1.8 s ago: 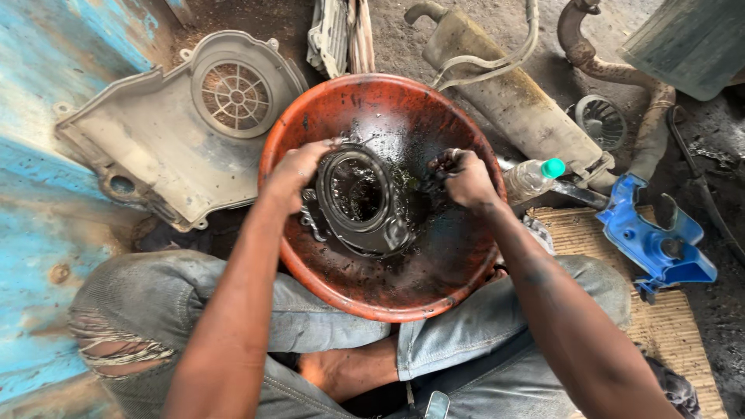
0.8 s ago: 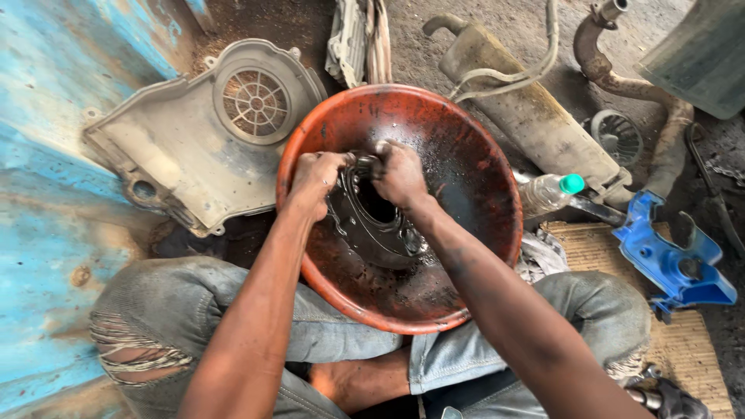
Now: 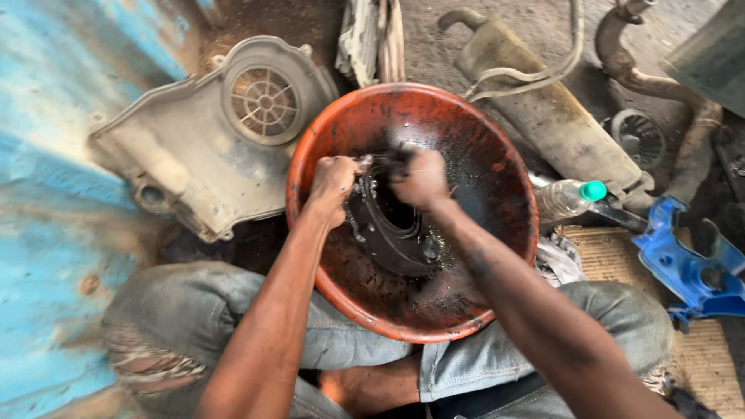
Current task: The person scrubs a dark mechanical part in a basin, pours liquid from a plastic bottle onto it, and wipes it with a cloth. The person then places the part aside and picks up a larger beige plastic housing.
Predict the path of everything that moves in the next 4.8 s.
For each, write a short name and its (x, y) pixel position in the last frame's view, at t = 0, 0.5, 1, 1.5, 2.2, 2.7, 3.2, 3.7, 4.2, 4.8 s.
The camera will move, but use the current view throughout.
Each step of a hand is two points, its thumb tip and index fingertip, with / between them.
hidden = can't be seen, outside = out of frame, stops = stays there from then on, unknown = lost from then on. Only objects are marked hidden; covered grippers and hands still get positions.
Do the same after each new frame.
small dark oily scrubbing rag: (396, 162) (389, 162) (425, 193) (422, 196) (414, 224) (389, 219) (378, 194) (375, 175) (381, 174) (397, 169)
left hand: (357, 167)/(348, 176) (357, 173)/(351, 179) (368, 178)/(364, 174) (364, 183)/(364, 176) (361, 178)/(362, 169) (365, 173)/(359, 176) (360, 169)/(357, 185) (359, 165)/(360, 184) (361, 168)/(358, 183) (376, 172)/(380, 164)
right hand: (388, 166)/(381, 160) (399, 170)/(397, 164) (420, 195)/(429, 194) (425, 204)/(442, 194) (405, 230)/(421, 234) (393, 221)/(384, 217) (381, 204)/(377, 203) (386, 186)/(391, 171) (389, 191)/(387, 183) (404, 187)/(398, 179)

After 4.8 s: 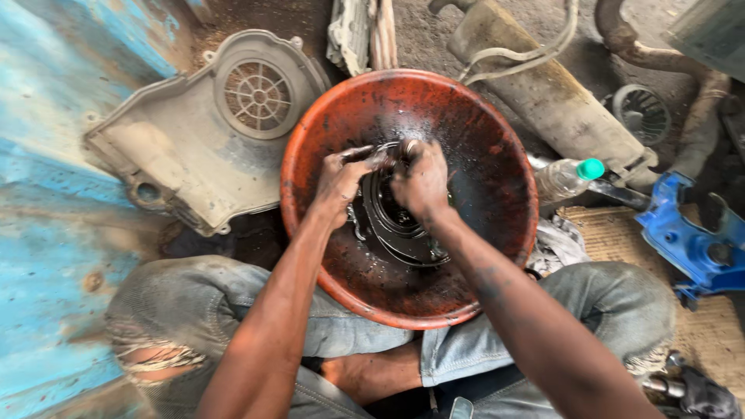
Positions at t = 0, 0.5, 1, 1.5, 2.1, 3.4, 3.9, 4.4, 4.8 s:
black ring-shaped metal engine cover: (396, 212) (403, 208) (392, 204) (390, 191) (392, 195) (402, 173) (386, 189) (391, 198) (405, 212)
small dark oily scrubbing rag: (399, 158) (438, 183) (446, 206) (435, 217) (432, 247) (448, 202) (453, 195) (436, 192) (434, 190)
left hand: (377, 161)/(381, 153) (371, 173)/(377, 152) (368, 154)/(369, 155) (370, 164)/(369, 133) (373, 163)/(375, 140) (396, 167)/(373, 130) (341, 128)/(350, 133) (353, 118)/(369, 134) (368, 134)/(394, 147)
right hand: (407, 176)/(400, 168) (436, 177)/(437, 173) (434, 212)/(443, 208) (419, 222)/(427, 219) (446, 260)/(435, 249) (460, 211)/(458, 198) (450, 208)/(444, 199) (432, 200)/(426, 186) (413, 187)/(409, 172)

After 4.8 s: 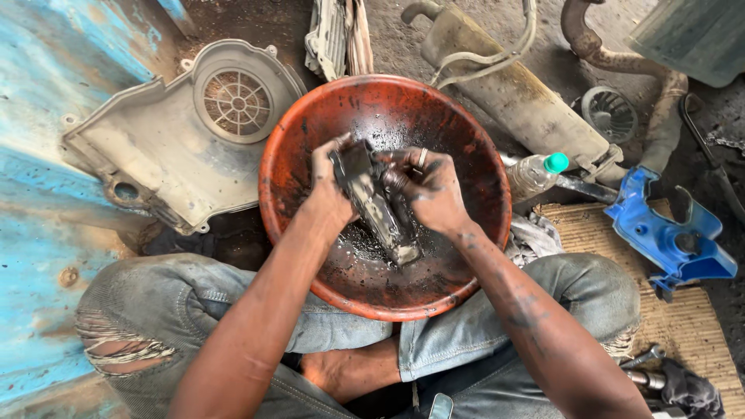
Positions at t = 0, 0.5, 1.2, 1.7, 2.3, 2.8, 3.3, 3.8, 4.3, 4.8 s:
black ring-shaped metal engine cover: (375, 201) (363, 193) (365, 195) (372, 204) (369, 196) (362, 182) (355, 181) (355, 177) (348, 172) (361, 155)
small dark oily scrubbing rag: (397, 177) (369, 190) (370, 195) (379, 207) (376, 217) (382, 241) (367, 210) (369, 206) (370, 224) (411, 189)
left hand: (335, 129)/(361, 140) (331, 129)/(355, 141) (329, 130)/(354, 141) (327, 132)/(353, 142) (328, 131)/(352, 141) (321, 116)/(345, 129) (321, 116)/(343, 128) (323, 120)/(342, 130) (313, 118)/(336, 131) (335, 131)/(357, 153)
right hand: (377, 175)/(372, 161) (364, 181)/(358, 173) (363, 186)/(359, 176) (371, 197)/(356, 186) (386, 218)/(373, 213) (397, 258)/(373, 246) (372, 222)/(366, 213) (363, 211)/(357, 200) (387, 230)/(374, 222) (424, 201)/(427, 193)

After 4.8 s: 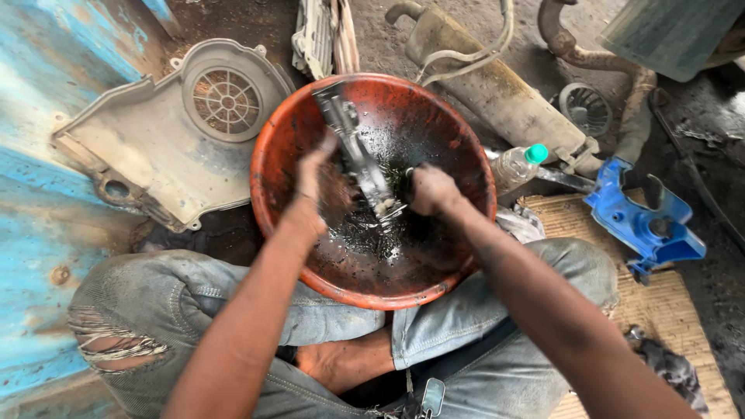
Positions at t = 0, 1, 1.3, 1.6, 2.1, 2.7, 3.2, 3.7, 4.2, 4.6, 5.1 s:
black ring-shaped metal engine cover: (359, 151) (348, 136) (344, 128) (338, 137) (342, 144) (349, 143) (333, 146) (327, 151) (328, 157) (334, 163) (343, 178)
small dark oily scrubbing rag: (405, 186) (374, 192) (365, 195) (374, 194) (385, 201) (381, 203) (370, 193) (365, 200) (363, 194) (366, 205) (409, 185)
left hand: (334, 127)/(354, 149) (344, 126)/(363, 141) (343, 130)/(364, 143) (342, 144)/(358, 140) (350, 155)/(360, 151) (352, 153)/(368, 147) (347, 145)/(360, 141) (344, 146)/(358, 144) (336, 138)/(351, 140) (341, 142)/(356, 149) (348, 143)/(367, 155)
right hand: (419, 197)/(421, 190) (390, 210)/(367, 197) (372, 199)/(363, 189) (388, 210)/(378, 193) (389, 211)/(390, 200) (392, 217)/(379, 211) (396, 192)/(386, 190) (389, 198)/(376, 188) (380, 208)/(366, 195) (398, 210)/(385, 200) (424, 193)/(423, 181)

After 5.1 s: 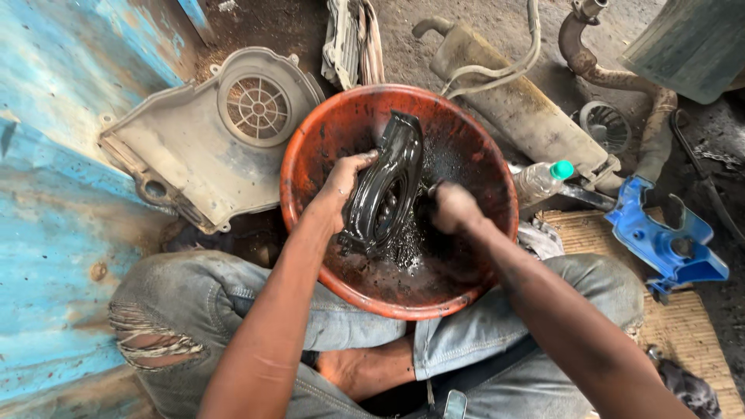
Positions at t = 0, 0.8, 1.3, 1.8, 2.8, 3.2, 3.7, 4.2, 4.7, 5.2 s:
black ring-shaped metal engine cover: (384, 184) (381, 184) (375, 173) (360, 173) (401, 173) stops
clear plastic bottle with green cap: (538, 183) (538, 183) (538, 183) (538, 183) (477, 148) (516, 124) (549, 82) (596, 71) (599, 70) (609, 73)
small dark oily scrubbing rag: (431, 196) (422, 137) (453, 193) (425, 200) hidden hidden hidden hidden hidden hidden
left hand: (376, 153)/(393, 165) (380, 148)/(381, 156) (356, 143)/(366, 154) (335, 148)/(346, 160) (431, 196)/(425, 170) (418, 183)/(414, 183) (416, 124)/(420, 128) (427, 109)/(427, 115) (429, 98)/(430, 100) (420, 113)/(416, 122)
right hand: (442, 204)/(442, 192) (426, 150)/(422, 137) (469, 189)/(461, 181) (557, 161)/(544, 181) (481, 141)/(469, 139) (504, 136)/(531, 115) (530, 105)/(536, 82) (564, 79)/(577, 64) (576, 75)/(583, 63) (587, 79)/(597, 67)

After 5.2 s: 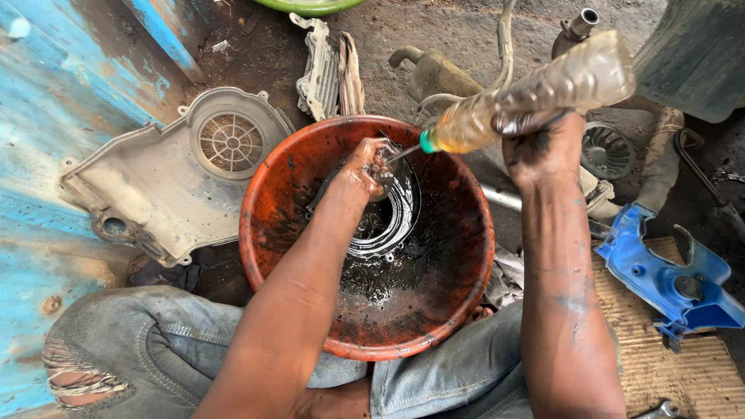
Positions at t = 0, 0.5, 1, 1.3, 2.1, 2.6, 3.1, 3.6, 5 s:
black ring-shaped metal engine cover: (380, 204) (380, 204) (380, 204) (380, 204) (368, 204) (386, 212) (393, 215) (393, 206) (388, 194)
clear plastic bottle with green cap: (532, 97) (521, 105) (535, 97) (538, 92) (534, 93) (543, 100) (552, 98) (563, 91) (515, 109)
left hand: (384, 140)/(379, 150) (377, 126)/(377, 137) (382, 151)/(387, 148) (384, 149)/(387, 160) (366, 184)/(346, 167) (395, 174)/(383, 168) (408, 176)/(392, 182) (409, 168)/(397, 178) (394, 154)/(389, 160)
right hand: (520, 101)/(530, 87) (517, 108)/(529, 86) (519, 100)/(534, 79) (516, 105)/(549, 71) (519, 111)/(570, 65) (536, 99)/(586, 60) (542, 98)/(601, 58) (564, 73)/(591, 52) (514, 102)/(524, 86)

